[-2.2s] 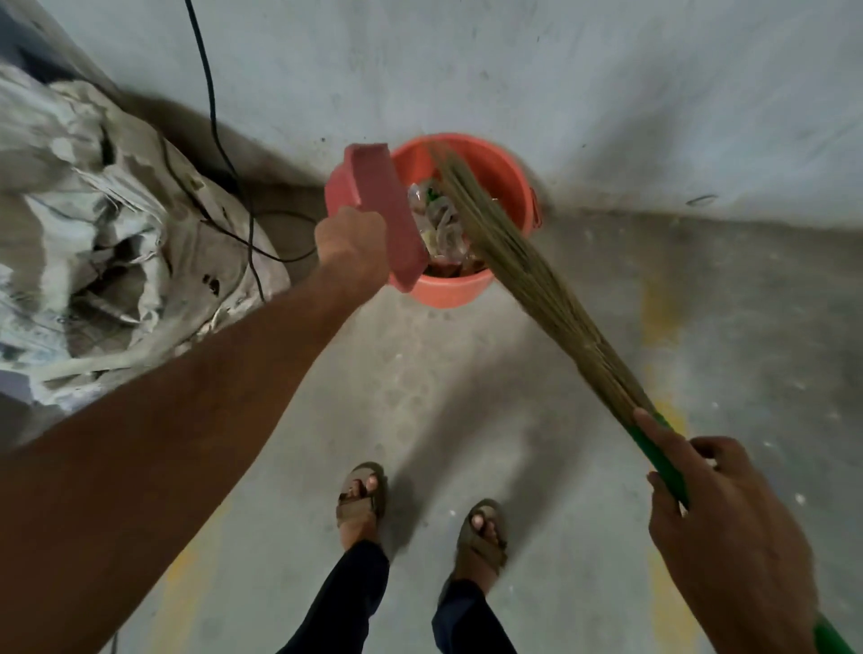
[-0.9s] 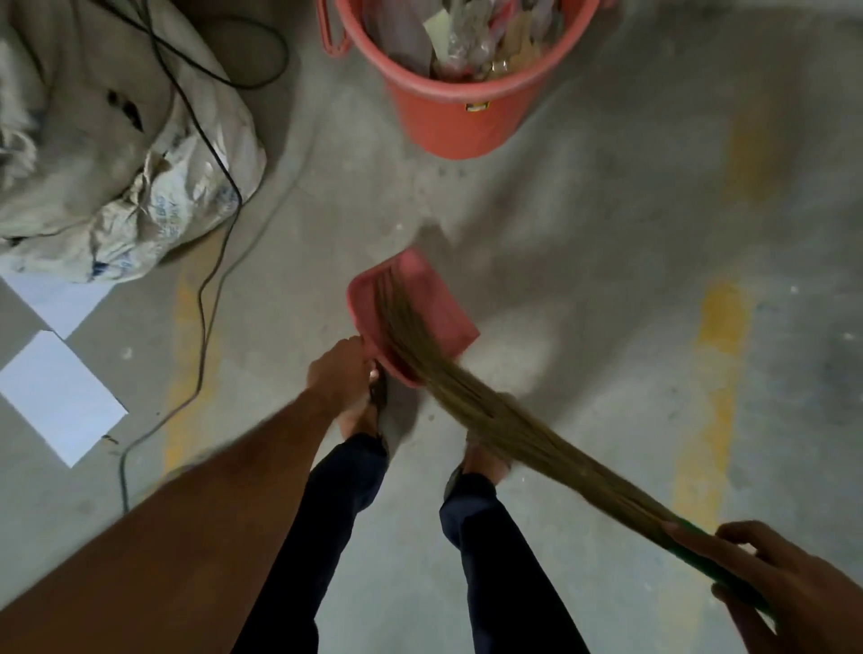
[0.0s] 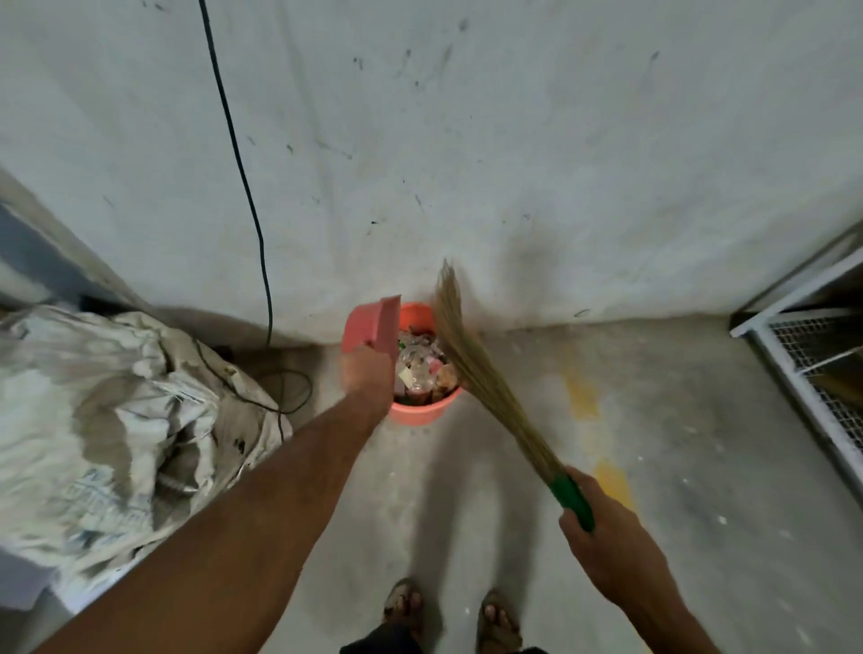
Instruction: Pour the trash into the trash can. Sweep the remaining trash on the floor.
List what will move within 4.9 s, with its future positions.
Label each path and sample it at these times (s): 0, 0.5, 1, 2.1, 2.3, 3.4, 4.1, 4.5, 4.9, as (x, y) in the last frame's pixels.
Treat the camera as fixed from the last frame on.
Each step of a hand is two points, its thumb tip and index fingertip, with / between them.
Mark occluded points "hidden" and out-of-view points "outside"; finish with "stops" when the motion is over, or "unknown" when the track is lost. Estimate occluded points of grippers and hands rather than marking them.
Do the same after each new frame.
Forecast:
red plastic dustpan: (374, 330) (468, 349) outside outside outside outside outside outside outside
grass broom with green handle: (533, 448) (629, 536) outside outside outside outside outside outside outside
left hand: (385, 361)/(377, 358) (462, 393)/(448, 374) (818, 520)/(790, 488) outside outside outside outside outside outside
right hand: (562, 510)/(562, 469) (656, 604)/(665, 561) outside outside outside outside outside outside outside

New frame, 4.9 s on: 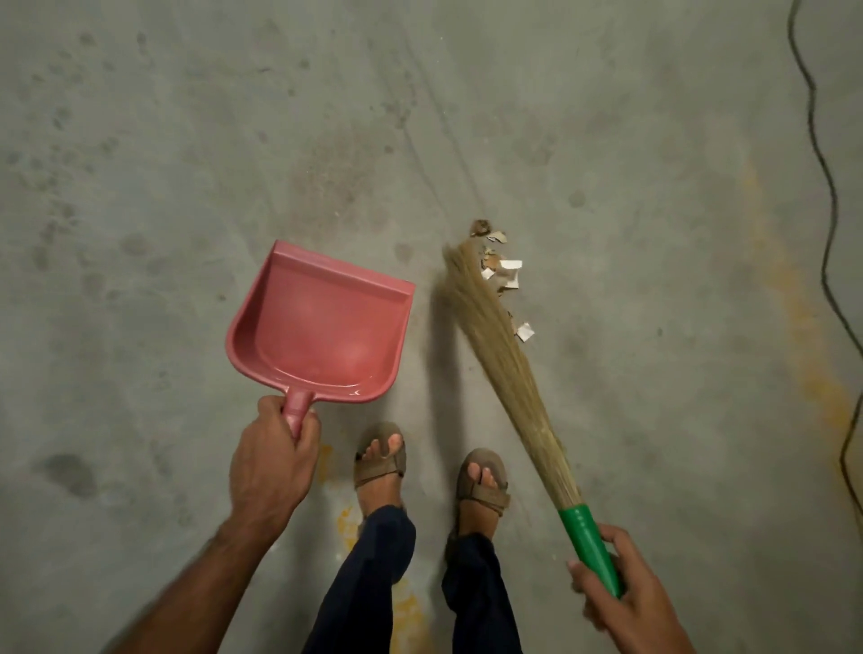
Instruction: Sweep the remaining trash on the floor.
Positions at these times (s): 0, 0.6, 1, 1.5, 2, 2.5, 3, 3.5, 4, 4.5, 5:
red plastic dustpan: (322, 326) (367, 331) (392, 355) (419, 377) (405, 394) (371, 406) (403, 367) (418, 350) (402, 369) stops
grass broom with green handle: (556, 472) (597, 363) (652, 504) (574, 496) (622, 455) (611, 485) (598, 445) (568, 480) (608, 503) (564, 537) (600, 567)
pile of paper and cardboard scraps: (499, 270) (498, 294) (518, 324) (501, 320) (484, 333) (470, 348) (467, 339) (431, 348) (386, 354) (381, 361) (389, 368)
left hand: (308, 409)/(291, 420) (340, 412)/(321, 412) (363, 433)/(343, 432) (383, 447)/(364, 447) (373, 463)/(354, 463) (339, 465)/(323, 460) (370, 398)/(355, 390) (385, 374)/(374, 363) (354, 409)/(345, 394) (360, 412)/(353, 394) (360, 419)/(351, 403)
right hand: (566, 574)/(580, 539) (621, 391)/(623, 398) (677, 591)/(677, 561) (575, 547)/(579, 546) (624, 512)/(645, 474) (632, 564)/(647, 513) (617, 503)/(624, 459) (610, 554)/(603, 499) (640, 599)/(642, 542) (618, 636)/(607, 571) outside/(647, 632)

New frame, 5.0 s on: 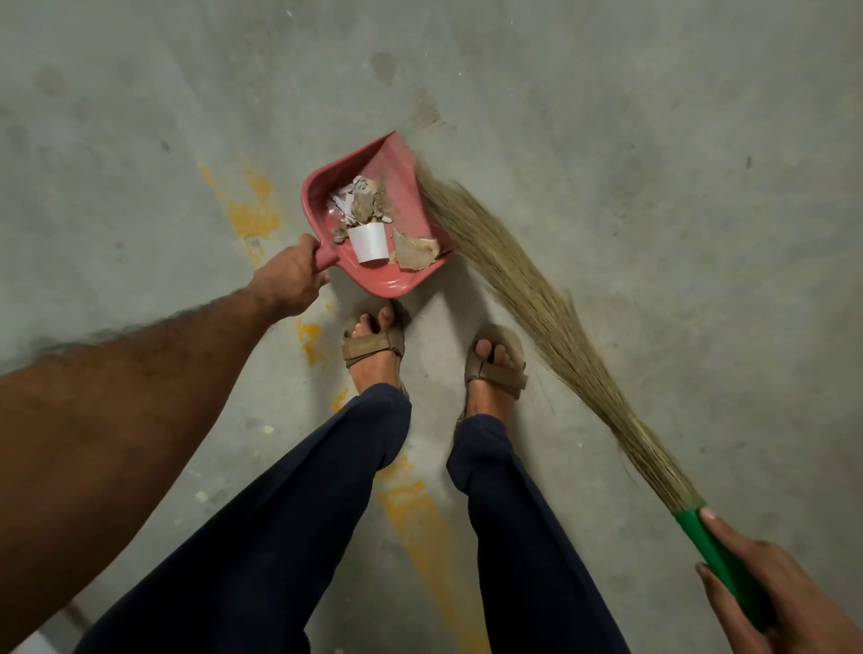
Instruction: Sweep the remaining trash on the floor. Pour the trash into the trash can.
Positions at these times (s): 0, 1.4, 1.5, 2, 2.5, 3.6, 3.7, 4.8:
red plastic dustpan: (376, 218) hidden hidden hidden outside outside outside outside
grass broom with green handle: (634, 438) hidden hidden hidden hidden outside outside outside
pile of paper and cardboard scraps: (374, 225) outside outside outside outside outside stops

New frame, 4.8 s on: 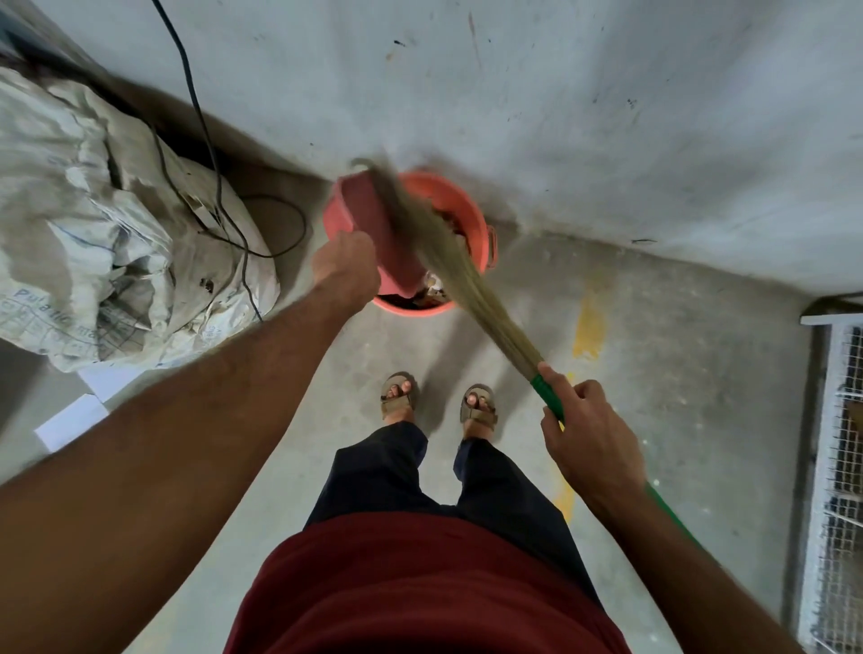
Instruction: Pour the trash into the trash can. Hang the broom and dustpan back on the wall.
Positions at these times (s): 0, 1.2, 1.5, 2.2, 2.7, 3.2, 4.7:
red plastic dustpan: (374, 232) (368, 224) (351, 222) (383, 252) (464, 266) outside hidden
grass broom with green handle: (526, 359) (553, 387) (550, 411) (551, 362) (679, 289) outside hidden
left hand: (354, 268)/(360, 250) (322, 270)/(334, 246) (306, 260)/(301, 228) (371, 256)/(382, 192) (476, 202)/(508, 130) unknown
right hand: (549, 409)/(548, 363) (572, 484)/(578, 430) (594, 513)/(590, 456) (580, 417)/(578, 371) (774, 378)/(781, 334) outside unknown

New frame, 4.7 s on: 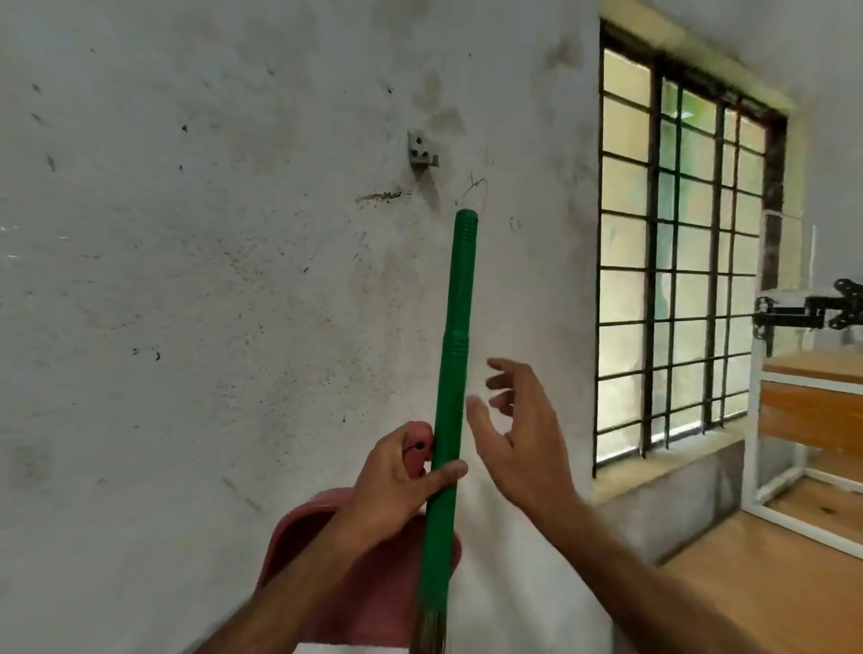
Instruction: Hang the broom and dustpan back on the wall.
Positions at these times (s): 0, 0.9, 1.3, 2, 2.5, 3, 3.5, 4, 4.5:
red plastic dustpan: (361, 573) (406, 351) (391, 330) (376, 297) (368, 308) (380, 327) (438, 337) (488, 330) (479, 335)
grass broom with green handle: (441, 506) (543, 323) (515, 316) (482, 297) (480, 304) (507, 219) stops
left hand: (468, 460)/(436, 462) (471, 198)/(452, 218) (444, 180)/(432, 195) (430, 160)/(416, 160) (420, 172)/(401, 174) (414, 166)/(417, 182) (419, 157)/(426, 178) (456, 123)/(449, 134) (473, 155)/(461, 161)
right hand: (475, 395)/(485, 366) (471, 240)/(453, 263) (450, 250)/(445, 273) (451, 160)/(451, 156) (445, 174)/(451, 172) (437, 184)/(437, 177) (435, 179)/(425, 200) (473, 199)/(444, 205) (451, 195)/(446, 178)

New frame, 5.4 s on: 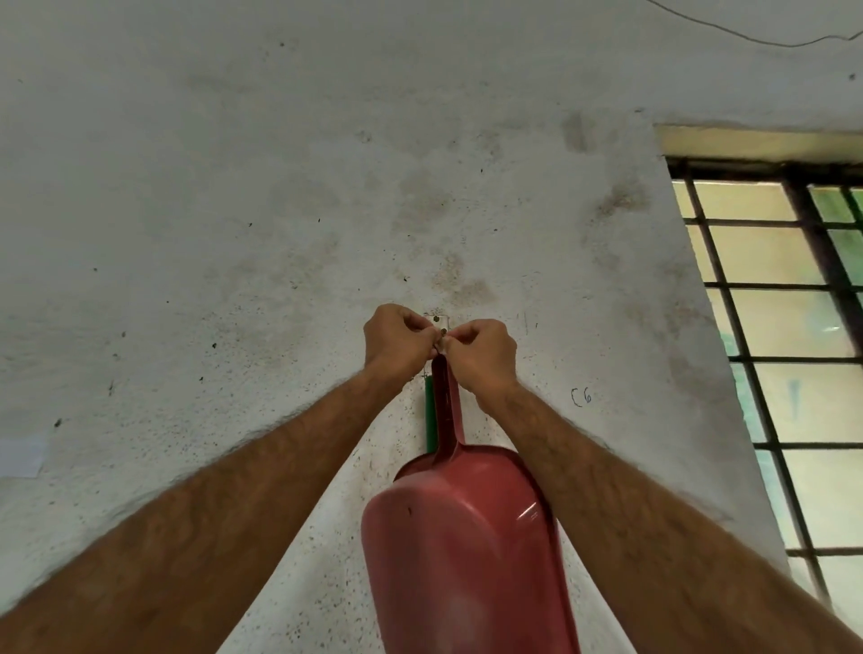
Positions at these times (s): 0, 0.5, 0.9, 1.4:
red plastic dustpan: (465, 546) (467, 542) (458, 554) (481, 571)
right hand: (443, 338)/(444, 339) (448, 336)/(444, 332) (447, 346)/(438, 347) (446, 376)/(443, 359)

